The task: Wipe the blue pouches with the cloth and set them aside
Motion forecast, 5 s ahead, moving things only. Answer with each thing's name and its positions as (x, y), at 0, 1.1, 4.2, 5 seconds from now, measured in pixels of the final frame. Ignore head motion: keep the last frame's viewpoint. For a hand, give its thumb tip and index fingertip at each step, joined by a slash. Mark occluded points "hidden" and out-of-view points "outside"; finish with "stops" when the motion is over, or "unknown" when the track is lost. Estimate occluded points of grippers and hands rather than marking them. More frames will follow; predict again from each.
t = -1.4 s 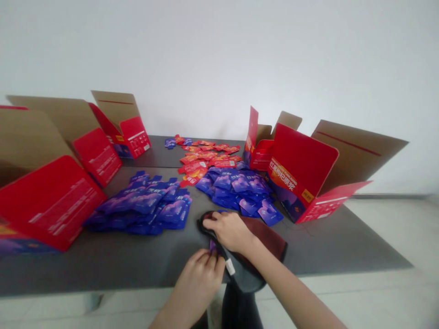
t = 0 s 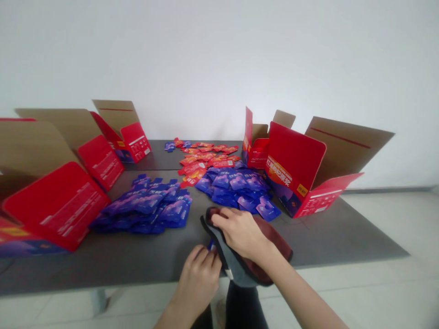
brown and grey cloth: (248, 254) (262, 252) (261, 231) (248, 259)
blue pouch: (213, 247) (133, 203) hidden hidden
red and orange pouch: hidden hidden (199, 160) (209, 240)
left hand: (213, 261)/(221, 260) (124, 209)/(121, 209) (203, 160)/(191, 136) (208, 255)/(215, 253)
right hand: (219, 225)/(213, 224) (269, 214)/(261, 218) (274, 230)/(266, 224) (222, 227)/(220, 231)

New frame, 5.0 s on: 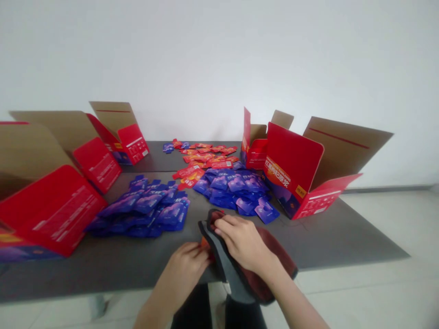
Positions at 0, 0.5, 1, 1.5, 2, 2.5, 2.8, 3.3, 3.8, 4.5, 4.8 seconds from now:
brown and grey cloth: (246, 265) (244, 255) (243, 251) (245, 263) (243, 261) (234, 238) (245, 255) (242, 258) (244, 267) (243, 255) (241, 243)
red and orange pouch: (206, 245) (210, 245) (212, 246) (211, 257) (222, 220) (212, 237) (207, 239) (205, 248) (219, 221) (211, 250) (218, 248)
left hand: (205, 260)/(212, 258) (209, 269)/(218, 261) (212, 271)/(222, 261) (210, 272)/(219, 268) (212, 274)/(219, 272) (202, 252)/(206, 252) (189, 257)/(190, 241) (201, 265)/(211, 258) (205, 270)/(213, 270) (210, 266)/(217, 265) (212, 257)/(217, 262)
right hand: (219, 232)/(217, 236) (215, 221)/(211, 220) (212, 218)/(210, 219) (210, 239)/(206, 240) (211, 238)/(207, 238) (232, 199)/(227, 200) (242, 214)/(235, 215) (207, 229)/(203, 228) (209, 247)/(206, 250) (210, 232)/(205, 233) (217, 205)/(215, 206)

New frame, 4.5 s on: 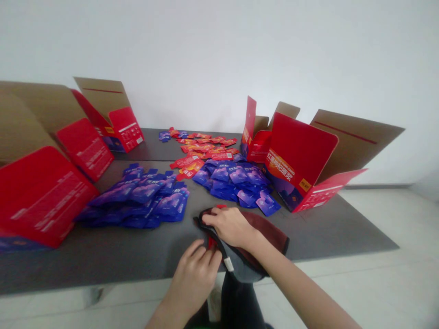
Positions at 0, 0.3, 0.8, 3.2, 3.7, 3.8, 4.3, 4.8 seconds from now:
brown and grey cloth: (246, 247) (244, 234) (256, 240) hidden hidden hidden (268, 228) (272, 255)
red and orange pouch: (212, 241) (220, 240) (214, 232) (153, 160) stops
red and orange pouch: hidden hidden (185, 162) (185, 162) (185, 162) (189, 161) (192, 137) (232, 234)
left hand: (213, 258)/(220, 257) (216, 249)/(220, 253) (192, 253)/(194, 239) (155, 142)/(152, 139) (188, 160)/(186, 157) (186, 162)/(185, 159) (192, 139)/(193, 137) (208, 232)/(224, 233)
right hand: (212, 223)/(207, 225) (220, 196)/(217, 198) (263, 204)/(257, 208) unknown

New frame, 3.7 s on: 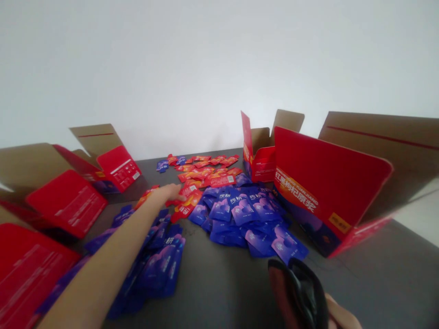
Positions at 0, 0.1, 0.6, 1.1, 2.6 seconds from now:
brown and grey cloth: hidden hidden (297, 318) outside (256, 325)
red and orange pouch: (187, 191) (187, 191) (181, 171) (243, 314) (217, 325)
left hand: (184, 193)/(183, 189) (183, 195)/(182, 191) (179, 175)/(181, 172) (205, 324)/(230, 318) outside

